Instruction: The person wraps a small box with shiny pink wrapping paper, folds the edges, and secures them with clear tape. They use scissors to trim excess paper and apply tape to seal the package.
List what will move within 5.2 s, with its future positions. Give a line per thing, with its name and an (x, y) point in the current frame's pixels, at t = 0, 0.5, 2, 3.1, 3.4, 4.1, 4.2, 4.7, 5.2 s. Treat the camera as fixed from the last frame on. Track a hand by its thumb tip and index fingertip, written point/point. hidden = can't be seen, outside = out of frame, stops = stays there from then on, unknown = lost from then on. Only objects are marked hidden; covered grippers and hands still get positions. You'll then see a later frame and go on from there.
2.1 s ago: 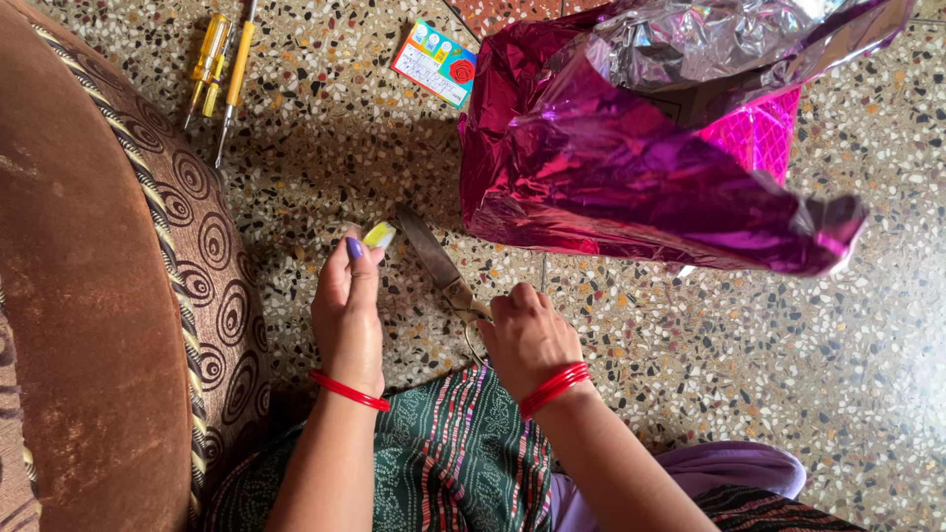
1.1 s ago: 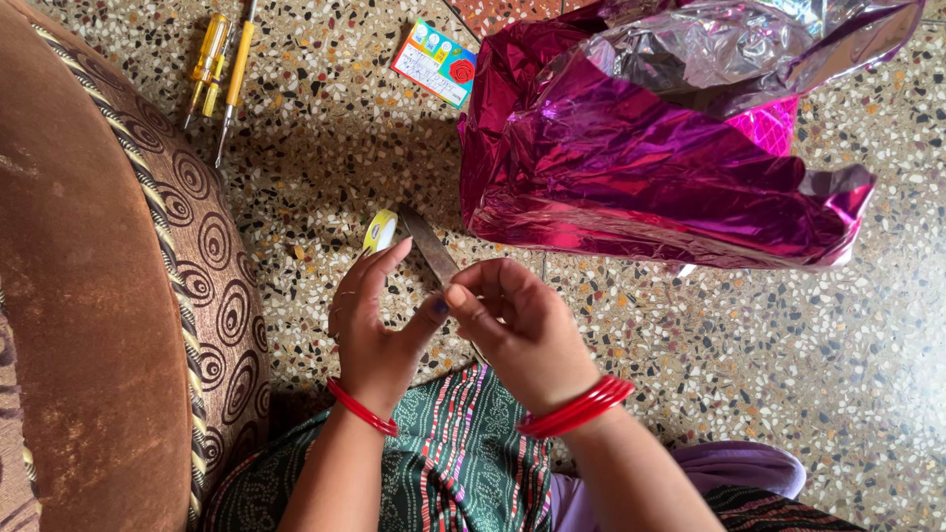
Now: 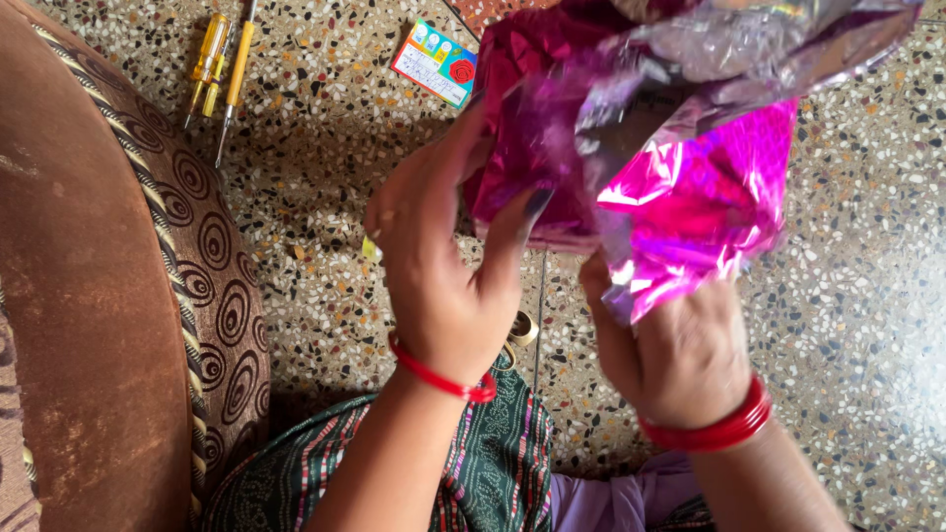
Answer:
box in shiny pink wrapping paper: (636, 148) (635, 118) (591, 169) (582, 187) (582, 187) (583, 186) (586, 186) (596, 216) (617, 218)
left hand: (536, 193)/(475, 125) (546, 86)/(518, 58) (536, 166)/(519, 134) (484, 247)/(485, 168) (475, 248)/(485, 165) (484, 245)/(491, 169) (486, 246)/(493, 170) (404, 174)/(466, 140) (470, 175)/(473, 116)
right hand: (597, 276)/(600, 235) (693, 99)/(694, 101) (691, 162)/(761, 55) (652, 273)/(647, 263) (633, 323)/(650, 300) (641, 318)/(648, 297) (647, 307)/(658, 283) (805, 262)/(765, 195) (830, 230)/(875, 153)

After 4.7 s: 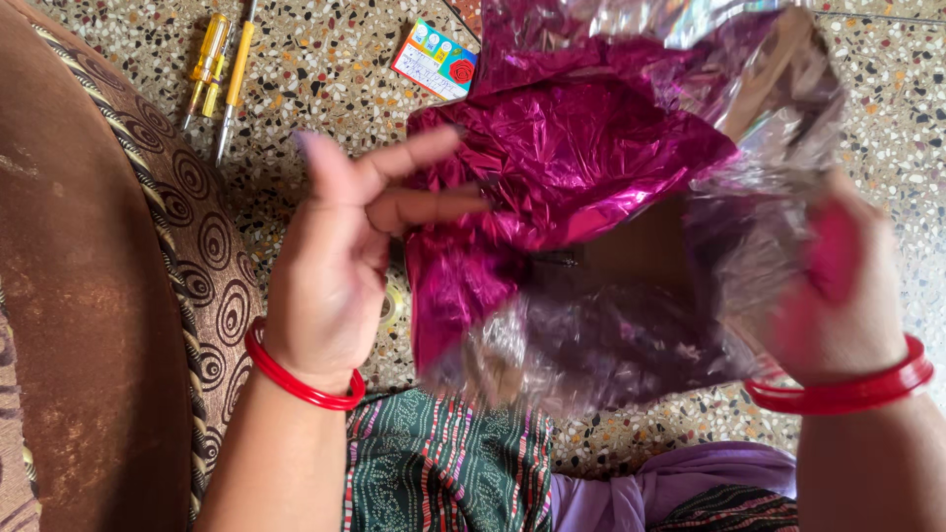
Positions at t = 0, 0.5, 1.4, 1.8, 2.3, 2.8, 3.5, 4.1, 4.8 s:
box in shiny pink wrapping paper: (591, 214) (612, 216) (597, 203) (595, 202) (586, 194) (545, 169) (547, 155) stops
left hand: (396, 174)/(458, 140) (463, 174)/(465, 115) (437, 173)/(445, 77) (374, 171)/(400, 100) (431, 190)/(449, 96) (463, 256)/(474, 214) (506, 272)/(524, 244) (504, 260)/(518, 236) (504, 263)/(515, 234)
right hand: (800, 257)/(759, 190) (825, 224)/(868, 147) (816, 205)/(827, 137) (784, 211)/(782, 137) (686, 227)/(696, 122) (663, 249)/(649, 194) (596, 257)/(563, 230) (566, 249)/(552, 221) (512, 314)/(522, 296)

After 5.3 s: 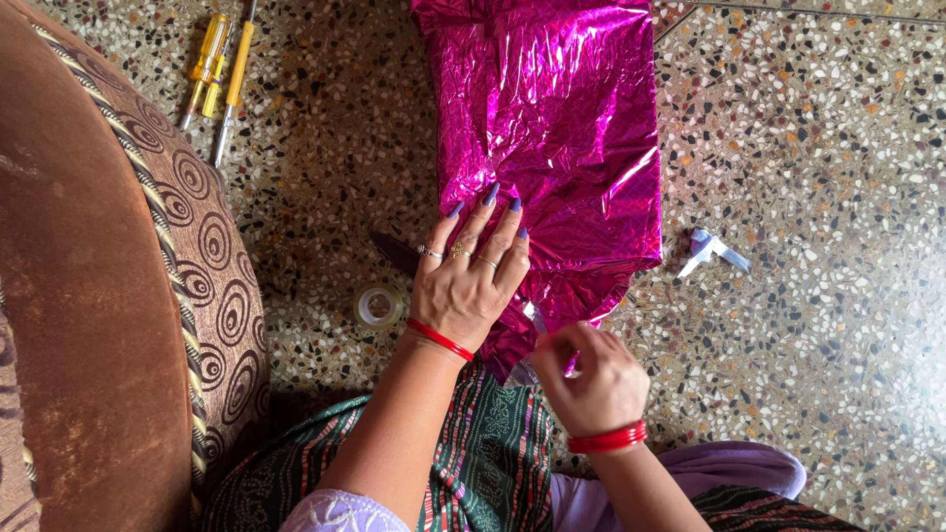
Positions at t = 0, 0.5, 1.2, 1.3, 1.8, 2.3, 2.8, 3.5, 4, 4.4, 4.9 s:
left hand: (510, 260)/(518, 236) (513, 261)/(517, 239) (518, 261)/(518, 237) (516, 261)/(519, 238) (487, 253)/(497, 241) (430, 275)/(508, 224) (477, 266)/(509, 227) (487, 270)/(516, 236) (478, 329)/(484, 318) (495, 318)/(496, 309) (494, 313)/(492, 304)
right hand: (553, 337)/(559, 347) (604, 285)/(669, 207) (589, 303)/(640, 202) (582, 291)/(641, 200) (569, 278)/(596, 232) (578, 260)/(576, 233) (533, 287)/(571, 226) (529, 281)/(568, 228) (535, 283)/(569, 230) (538, 312)/(568, 224) (556, 349)/(552, 281)

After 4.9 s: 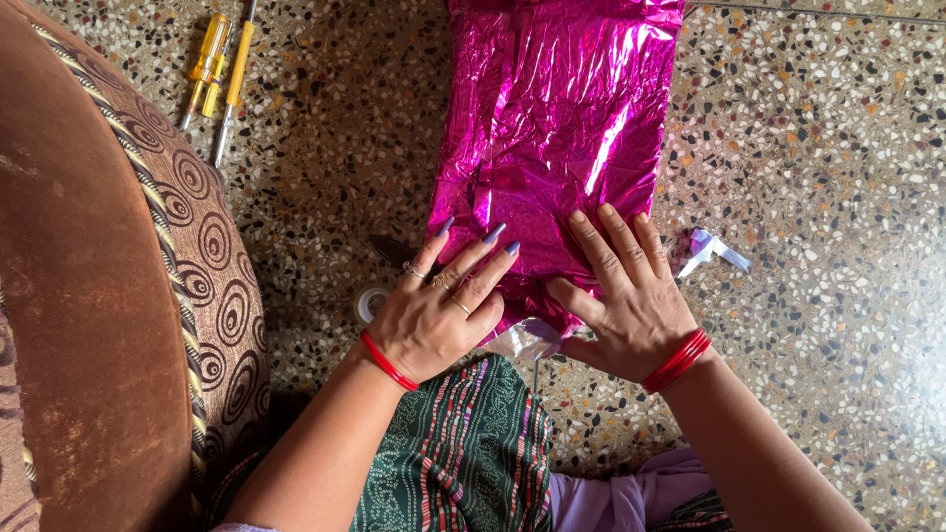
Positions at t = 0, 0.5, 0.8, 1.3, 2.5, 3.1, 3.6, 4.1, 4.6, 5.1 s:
box in shiny pink wrapping paper: (551, 148) (545, 148) (540, 156) (591, 233) (589, 177) (557, 214) (528, 275) (532, 283) (536, 292) (545, 307)
left hand: (493, 310)/(491, 302) (497, 285)/(494, 282) (492, 251)/(494, 255) (530, 106)/(513, 125) (514, 154)/(454, 52) (494, 184)/(456, 128) (451, 248)/(406, 190) (444, 239)/(435, 226) (493, 272)/(480, 204) (509, 297)/(464, 284)
right hand: (556, 346)/(551, 278) (582, 286)/(579, 278) (610, 257)/(590, 231) (675, 136)/(673, 148) (551, 242)/(554, 156) (623, 196)/(651, 129) (609, 260)/(631, 189) (619, 243)/(641, 208) (623, 281)/(624, 245) (609, 303)/(632, 289)

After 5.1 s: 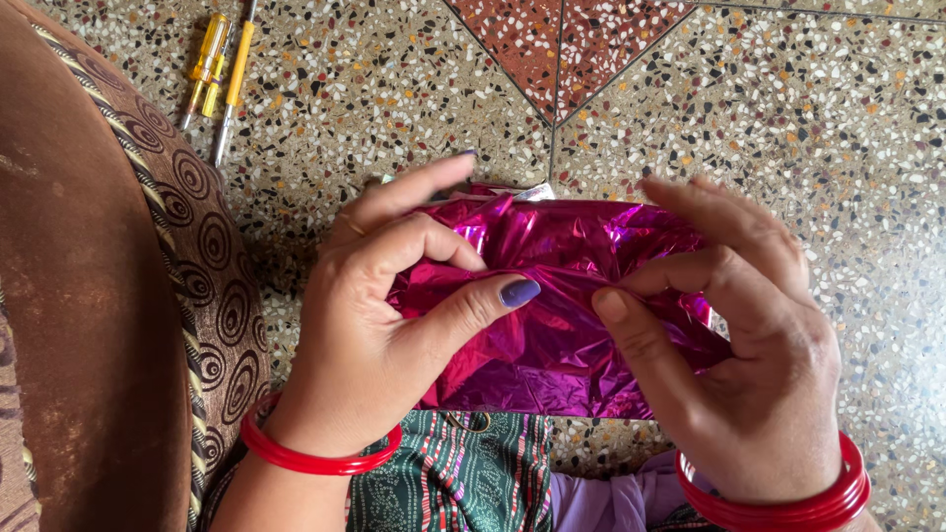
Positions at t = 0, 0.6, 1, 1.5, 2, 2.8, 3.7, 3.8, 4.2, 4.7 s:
left hand: (514, 292)/(469, 280) (498, 227)/(462, 228) (465, 236)/(467, 191) (551, 299)/(536, 207) unknown
right hand: (613, 300)/(637, 286) (596, 238)/(616, 241) (585, 227)/(617, 211) (657, 233)/(646, 189) (728, 310)/(730, 296) (724, 274)/(724, 262) (565, 256)/(563, 238) (566, 248)/(563, 232) (590, 282)/(549, 231) (649, 261)/(646, 234)

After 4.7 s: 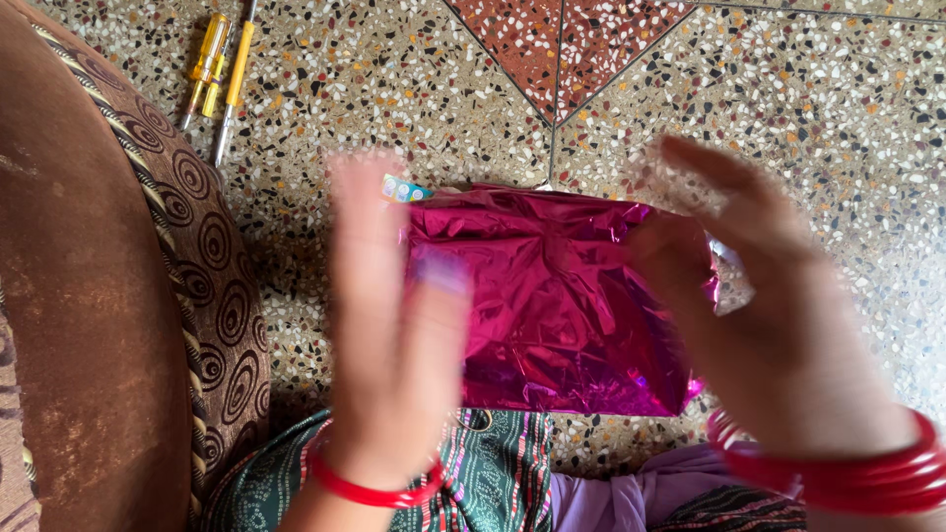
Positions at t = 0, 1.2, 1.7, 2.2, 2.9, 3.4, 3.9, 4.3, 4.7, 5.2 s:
box in shiny pink wrapping paper: (554, 303) (571, 266) (578, 294) (579, 170) (526, 197) (540, 221) (529, 207) (527, 212) (567, 227) (571, 211)
colourful name label with a rose: (405, 191) (445, 71) (428, 118) (389, 93) (280, 21) (273, 32) (264, 43) (272, 61) (421, 193) (449, 177)
left hand: (442, 265)/(348, 167) (489, 290)/(496, 268) (503, 236)/(492, 221) (478, 215)/(433, 153) (442, 307)/(402, 212) (436, 319)/(423, 260) (205, 394)/(201, 297) (400, 298)/(365, 231) (441, 291)/(439, 254) (509, 270)/(489, 211)
right hand: (648, 261)/(645, 234) (643, 262)/(652, 240) (638, 196)/(681, 186) (724, 176)/(736, 141) (628, 263)/(635, 198) (604, 292)/(621, 237) (606, 279)/(618, 237) (594, 328)/(631, 242) (620, 309)/(646, 220) (566, 316)/(627, 218)

